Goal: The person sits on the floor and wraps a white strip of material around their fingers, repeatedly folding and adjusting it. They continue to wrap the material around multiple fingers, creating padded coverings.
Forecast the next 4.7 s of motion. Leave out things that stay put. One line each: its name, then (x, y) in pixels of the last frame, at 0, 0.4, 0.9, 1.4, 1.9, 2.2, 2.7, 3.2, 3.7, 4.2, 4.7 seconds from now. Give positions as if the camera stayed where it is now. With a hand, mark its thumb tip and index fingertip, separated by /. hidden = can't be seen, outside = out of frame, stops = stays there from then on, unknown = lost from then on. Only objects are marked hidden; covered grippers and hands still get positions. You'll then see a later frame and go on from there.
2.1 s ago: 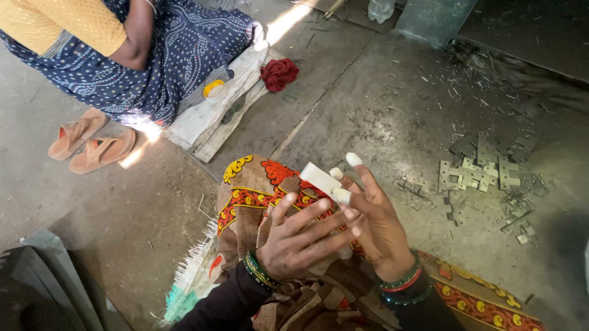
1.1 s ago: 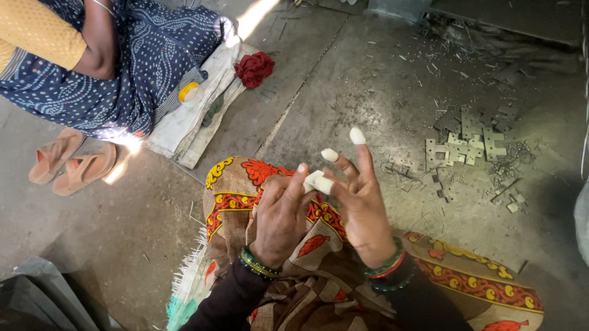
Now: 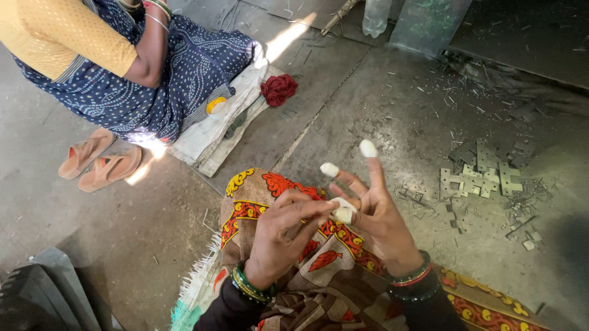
white tape strip: (341, 207) (342, 211) (334, 238) (328, 204) (315, 212) (335, 185) (320, 217) (321, 193) (319, 210) (307, 224) (310, 204)
white tape strip: (368, 148) (363, 152) (353, 169) (371, 157) (379, 186) (365, 153) (335, 169) (356, 161) (345, 171) (338, 175) (338, 174)
left hand: (324, 220)/(331, 202) (324, 236)/(320, 225) (327, 254)/(315, 236) (326, 235)/(344, 213) (322, 225)/(326, 202) (270, 180)/(294, 164) (314, 211)/(321, 206) (309, 203)/(309, 192) (314, 223)/(318, 220) (307, 209)/(321, 191) (300, 215)/(315, 191)
right hand: (346, 213)/(370, 147) (346, 224)/(360, 153) (338, 243)/(355, 165) (361, 203)/(375, 152) (339, 227)/(369, 182) (392, 172)/(361, 151) (376, 177)/(333, 169) (401, 172)/(350, 157) (387, 173)/(339, 171) (368, 193)/(330, 176) (384, 181)/(335, 177)

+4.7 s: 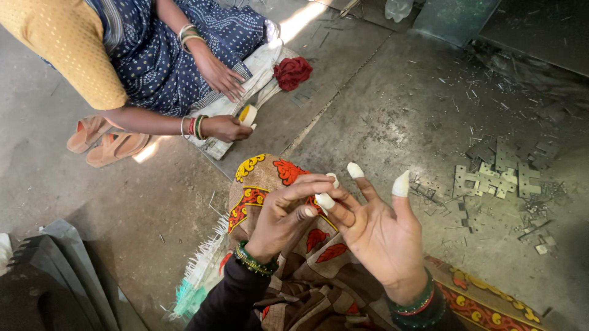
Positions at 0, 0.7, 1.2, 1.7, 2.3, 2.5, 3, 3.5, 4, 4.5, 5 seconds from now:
white tape strip: (324, 200) (316, 213) (347, 202) (340, 211) (331, 199) (339, 192) (324, 198) (305, 204) (335, 197) (327, 205) hidden
white tape strip: (355, 170) (390, 193) (373, 157) (371, 161) (392, 171) (402, 161) (335, 224) (341, 210) (374, 156) (369, 161) (368, 185)
left hand: (314, 212)/(330, 187) (323, 181)/(342, 185) (335, 207)/(354, 195) (344, 225)/(356, 206) (312, 183)/(341, 174) (321, 194)/(340, 184) (315, 197)/(326, 189) (303, 191)/(310, 185) (315, 191)/(339, 188) (322, 195)/(339, 178) (311, 186)/(330, 178)
right hand: (404, 179)/(352, 173) (393, 223)/(352, 175) (419, 180)/(370, 157) (419, 189)/(366, 161) (384, 224)/(389, 166) (404, 213)/(397, 155) (296, 260)/(326, 214) (303, 266)/(331, 194) (415, 184)/(367, 155) (407, 192)/(362, 158) (356, 239)/(359, 178)

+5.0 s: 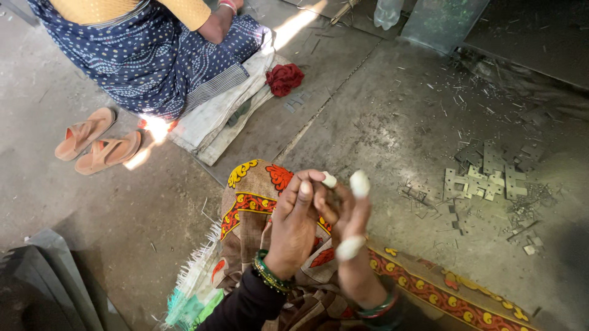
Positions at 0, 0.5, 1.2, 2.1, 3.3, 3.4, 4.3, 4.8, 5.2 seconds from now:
white tape strip: (359, 183) (360, 176) (392, 188) (393, 192) (410, 207) (415, 209) (421, 218) (416, 206) (410, 201)
left hand: (304, 185)/(322, 178) (339, 169)/(349, 162) (388, 182)/(397, 184) (389, 189)/(393, 189) (396, 191)/(402, 192) (396, 191)/(403, 192) (397, 189)/(405, 191) (397, 192)/(404, 193) (399, 205)/(402, 195)
right hand: (348, 235)/(350, 177) (364, 209)/(356, 174) (392, 208)/(392, 187) (387, 223)/(384, 196) (444, 205)/(408, 210) (448, 203)/(413, 213) (446, 203)/(424, 220) (439, 198)/(418, 217) (441, 209)/(413, 208)

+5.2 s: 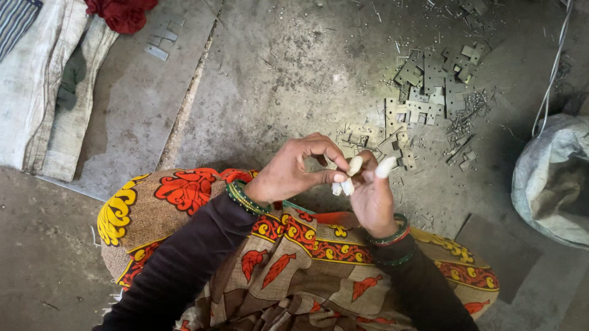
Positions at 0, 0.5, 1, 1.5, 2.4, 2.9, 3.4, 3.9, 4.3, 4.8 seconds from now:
white tape strip: (354, 165) (357, 169) (338, 164) (335, 172) (334, 168) (341, 156) (344, 145) (334, 152) stops
left hand: (343, 182)/(344, 167) (342, 179)/(343, 165) (332, 163)/(336, 150) (326, 165)/(333, 161) (326, 156)/(331, 157) (327, 151)/(338, 145) (330, 151)/(335, 133) (321, 153)/(327, 144) (323, 159)/(328, 145) (320, 158)/(326, 147)
right hand: (389, 164)/(357, 165) (374, 194)/(358, 170) (320, 201)/(334, 156) (321, 202)/(334, 169) (328, 203)/(329, 163) (386, 172)/(344, 161) (399, 169)/(344, 149) (375, 186)/(331, 149) (373, 183)/(331, 151) (370, 188)/(332, 154)

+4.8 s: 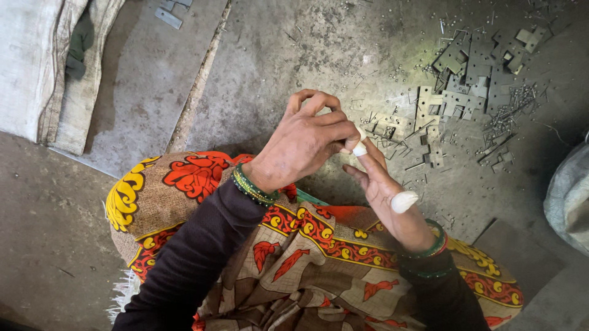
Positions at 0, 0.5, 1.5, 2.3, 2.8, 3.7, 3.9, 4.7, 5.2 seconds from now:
white tape strip: (359, 149) (358, 148) (365, 144) (369, 140) (396, 136) outside outside (301, 321) outside
left hand: (343, 151)/(352, 140) (346, 149)/(355, 138) (350, 147)/(359, 134) (342, 141)/(360, 133) (358, 144)/(364, 111) outside outside (294, 327)/(280, 310) outside
right hand: (399, 192)/(357, 147) (401, 194)/(353, 142) (431, 175)/(361, 144) (446, 161)/(371, 143) (470, 168)/(403, 145) outside outside outside/(309, 298) (434, 292)/(338, 299)

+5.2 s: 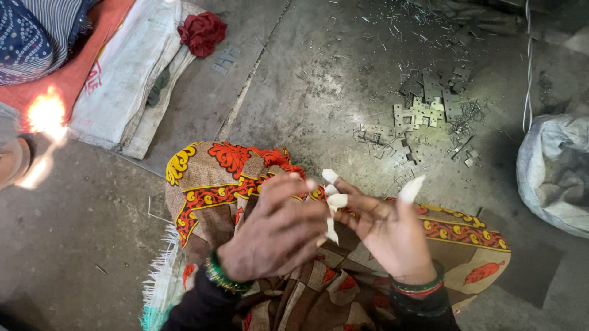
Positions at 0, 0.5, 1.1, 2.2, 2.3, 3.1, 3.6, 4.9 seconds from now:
white tape strip: (333, 213) (337, 199) (321, 205) (332, 243) (333, 244) (343, 243) (365, 264) (320, 253)
left hand: (323, 240)/(325, 229) (265, 183)/(267, 179) (328, 206)/(334, 220) (318, 263)/(329, 253) (317, 262)/(329, 253) (296, 220)/(325, 237) (293, 191)/(328, 253) (352, 246)/(363, 234)
right hand: (407, 182)/(342, 198) (432, 183)/(368, 191) (335, 225)/(352, 196) (403, 194)/(342, 208) (405, 195)/(340, 208) (425, 215)/(363, 252) (430, 228)/(362, 252) (433, 215)/(368, 210)

